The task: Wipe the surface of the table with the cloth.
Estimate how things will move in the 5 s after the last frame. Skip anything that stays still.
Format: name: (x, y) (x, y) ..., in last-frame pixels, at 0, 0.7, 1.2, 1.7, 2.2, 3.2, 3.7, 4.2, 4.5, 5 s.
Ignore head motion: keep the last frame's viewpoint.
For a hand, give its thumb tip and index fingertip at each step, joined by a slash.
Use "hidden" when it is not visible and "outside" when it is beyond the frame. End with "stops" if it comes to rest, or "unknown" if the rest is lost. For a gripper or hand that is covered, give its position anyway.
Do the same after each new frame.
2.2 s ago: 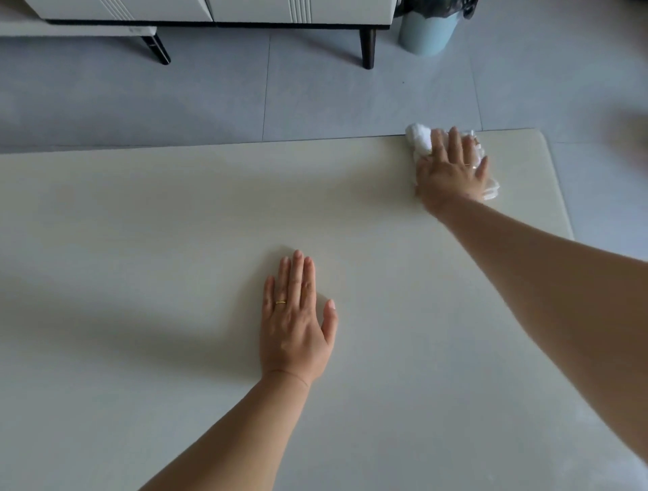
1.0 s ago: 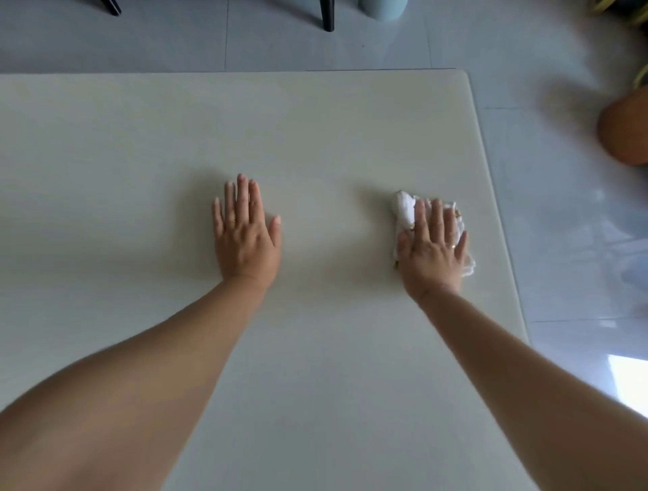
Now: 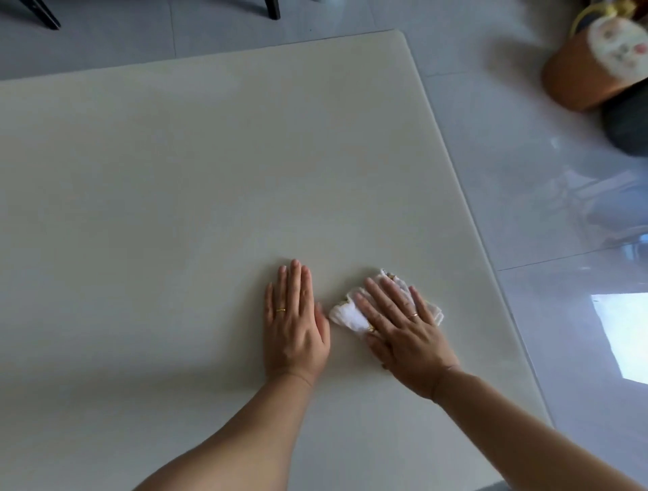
white patterned cloth: (385, 307) (398, 373) (414, 445) (505, 431) (517, 387) (462, 266) (416, 233) (407, 181) (403, 149) (376, 124)
left hand: (313, 306)/(300, 271) (315, 306)/(302, 271) (318, 306)/(301, 272) (396, 362)/(363, 325) (397, 363)/(364, 325) (395, 364)/(361, 329) (366, 216)/(338, 187) (367, 208)/(338, 179) (366, 208)/(338, 179) (362, 147)/(332, 122)
right hand: (369, 330)/(360, 292) (371, 386)/(380, 341) (399, 473)/(389, 428) (488, 454)/(477, 406) (495, 395)/(492, 351) (431, 268)/(443, 234) (392, 246)/(391, 212) (387, 191)/(382, 159) (376, 155)/(383, 124) (354, 135)/(349, 105)

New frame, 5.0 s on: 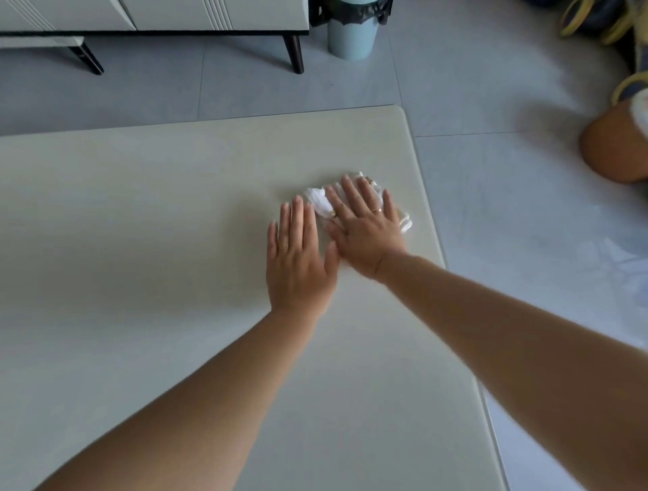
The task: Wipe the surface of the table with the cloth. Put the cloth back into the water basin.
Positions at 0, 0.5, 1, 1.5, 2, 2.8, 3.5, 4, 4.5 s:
white patterned cloth: (356, 208) (375, 157) (387, 126) (395, 187) (441, 288) outside outside outside outside
left hand: (331, 238)/(303, 206) (326, 236)/(300, 203) (327, 234)/(301, 202) (325, 236)/(299, 200) (368, 343)/(336, 301) outside/(363, 480) outside outside outside
right hand: (329, 219)/(328, 184) (355, 160)/(353, 131) (362, 124)/(371, 99) (366, 189)/(377, 156) (413, 290)/(427, 251) outside outside outside outside

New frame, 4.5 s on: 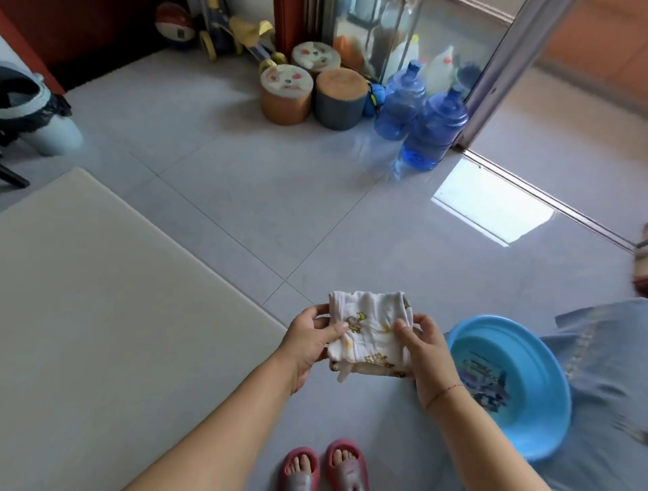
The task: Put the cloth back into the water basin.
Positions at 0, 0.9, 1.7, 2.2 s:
white patterned cloth: (370, 333) (559, 439) (483, 429) (475, 432)
left hand: (345, 324)/(339, 307) (527, 408)/(537, 397) (473, 433)/(479, 410) (453, 423)/(462, 419)
right hand: (395, 319)/(394, 321) (585, 458)/(595, 431) (493, 456)/(498, 429) (494, 457)/(489, 440)

